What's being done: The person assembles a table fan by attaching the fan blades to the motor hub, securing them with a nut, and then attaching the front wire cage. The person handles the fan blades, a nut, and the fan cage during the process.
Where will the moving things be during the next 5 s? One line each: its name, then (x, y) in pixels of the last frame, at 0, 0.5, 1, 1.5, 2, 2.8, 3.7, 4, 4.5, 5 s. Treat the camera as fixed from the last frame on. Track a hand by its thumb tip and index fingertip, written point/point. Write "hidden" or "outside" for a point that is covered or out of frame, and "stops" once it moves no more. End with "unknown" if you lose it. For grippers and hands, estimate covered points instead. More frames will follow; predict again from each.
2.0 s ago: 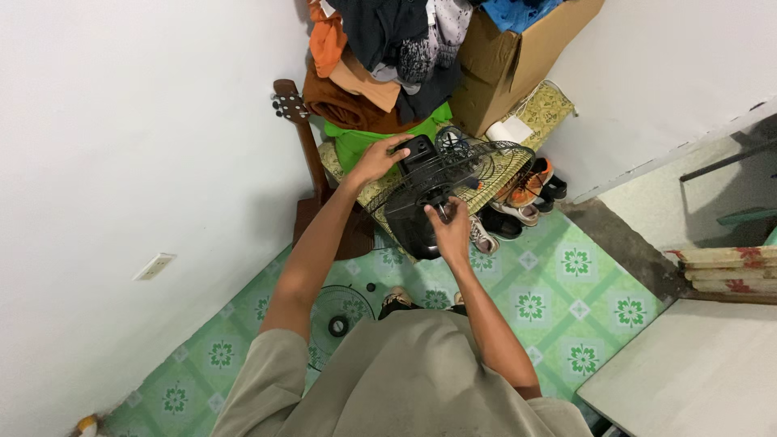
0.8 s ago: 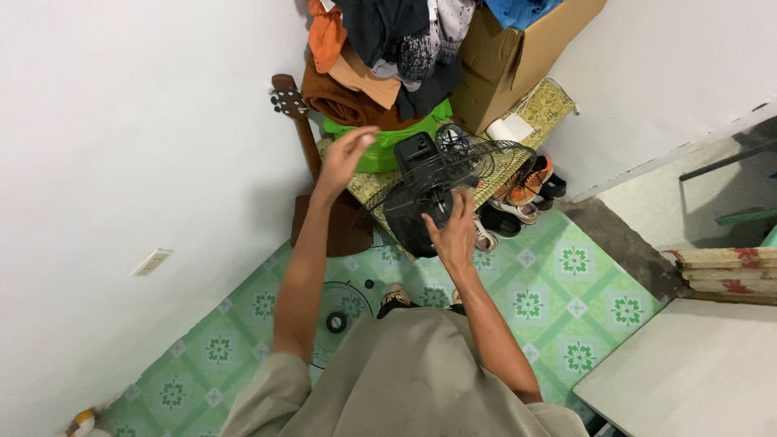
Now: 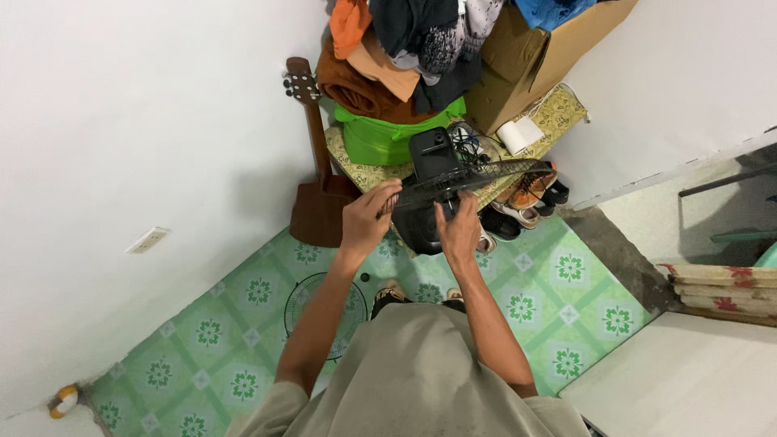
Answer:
black wire rear fan guard: (461, 181) (464, 172) (468, 169) stops
left hand: (396, 201)/(400, 185) (393, 191)/(403, 175) (393, 178)/(405, 164) (390, 176)/(403, 164) stops
right hand: (438, 204)/(461, 191) (436, 204)/(459, 192) (436, 204)/(460, 193) (451, 194)/(451, 205) (448, 202)/(455, 202) (433, 217)/(474, 191) (435, 212)/(472, 187) (436, 215)/(474, 189) (432, 216)/(467, 192) (430, 213)/(470, 189)

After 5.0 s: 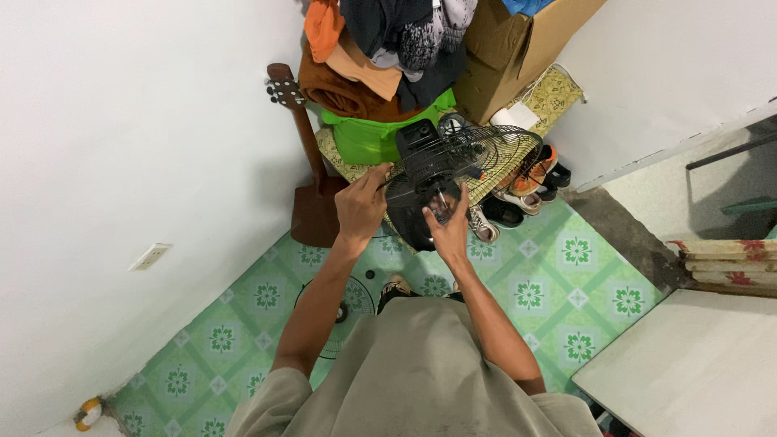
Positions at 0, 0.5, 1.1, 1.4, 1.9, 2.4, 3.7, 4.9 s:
right hand: (424, 210)/(463, 183) (425, 213)/(462, 182) (425, 211)/(459, 183) (426, 206)/(461, 177) (423, 203)/(458, 172) (437, 184)/(436, 200) (432, 187)/(449, 188) (440, 184)/(458, 183)

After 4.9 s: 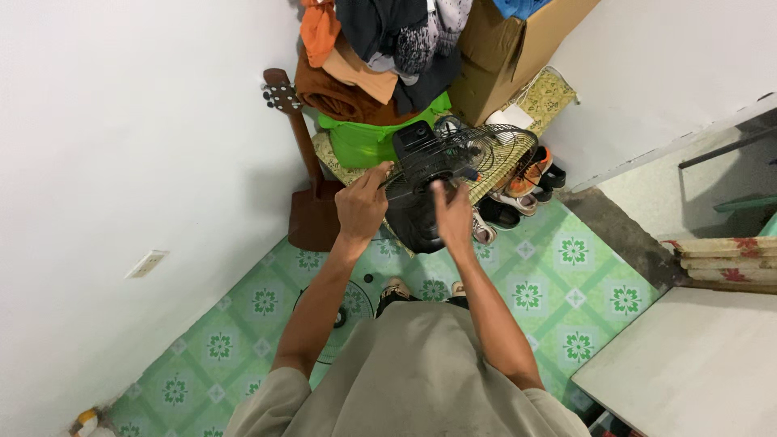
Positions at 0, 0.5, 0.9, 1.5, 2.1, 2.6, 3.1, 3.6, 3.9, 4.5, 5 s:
right hand: (437, 184)/(454, 183) (450, 180)/(425, 198) (420, 199)/(447, 184) (442, 180)/(433, 208) (430, 192)/(451, 189) (418, 205)/(455, 181) (449, 180)/(433, 201) (430, 189)/(442, 206) (427, 193)/(451, 194) (451, 186)/(432, 198) (429, 195)/(450, 186)

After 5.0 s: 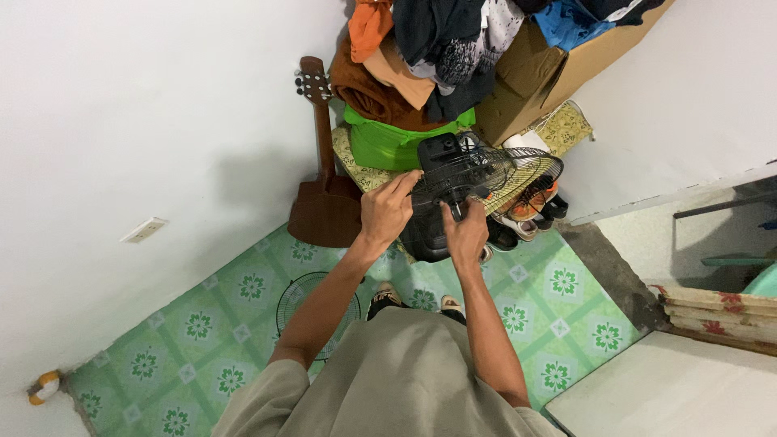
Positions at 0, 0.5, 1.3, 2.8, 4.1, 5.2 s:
left hand: (405, 190)/(418, 171) (405, 190)/(418, 170) (407, 189)/(419, 171) (408, 189)/(421, 172) (398, 224)/(384, 209) outside
right hand: (445, 205)/(467, 200) (443, 203)/(474, 200) (459, 195)/(453, 204) (470, 195)/(459, 205) (485, 219)/(465, 227) (431, 367)/(428, 363)

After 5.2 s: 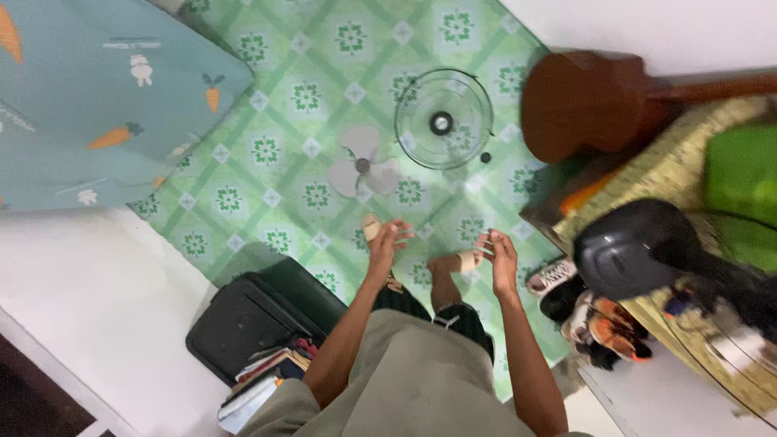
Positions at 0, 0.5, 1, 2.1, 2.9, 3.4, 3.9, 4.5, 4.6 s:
white three-blade fan propeller: (362, 165) (362, 165) (362, 165) (403, 129) (446, 136) (507, 187) (559, 271) (592, 297) (596, 294)
left hand: (393, 226)/(401, 219) (387, 184)/(393, 183) (395, 154)/(402, 155) (395, 138)/(392, 132) (451, 152)/(428, 126) (515, 208)/(512, 163) (575, 308)/(620, 277) (598, 332)/(618, 298) (602, 325)/(615, 287)
right hand: (496, 234)/(489, 230) (452, 179)/(447, 180) (428, 141)/(426, 142) (424, 142)/(421, 140) (455, 171)/(457, 163) (476, 231)/(485, 220) (522, 304)/(529, 295) (561, 314)/(577, 311) (569, 300)/(589, 300)

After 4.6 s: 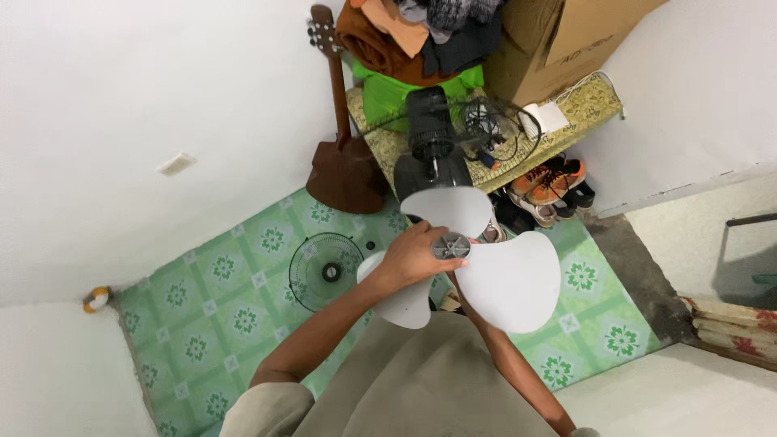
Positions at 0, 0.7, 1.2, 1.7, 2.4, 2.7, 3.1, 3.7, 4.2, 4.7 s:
white three-blade fan propeller: (450, 246) (428, 209) (430, 200) (429, 199) (446, 227) (492, 238) (503, 257) (509, 293) (497, 292) (500, 278)
left hand: (461, 267)/(444, 233) (403, 203)/(407, 200) (368, 73)/(400, 81) (389, 111)/(422, 112) (373, 120)/(415, 110) (362, 164)/(384, 122) (429, 224)/(437, 215) (412, 313)/(425, 315) (403, 305)/(416, 310) (410, 281)/(427, 275)
right hand: (452, 269)/(460, 250) (424, 237)/(439, 226) (418, 217)/(449, 200) (417, 213)/(439, 200) (436, 235)/(458, 228) (475, 240)/(513, 247) (506, 265)/(527, 272) (530, 330)/(504, 289) (522, 318)/(494, 278) (517, 302)/(509, 277)

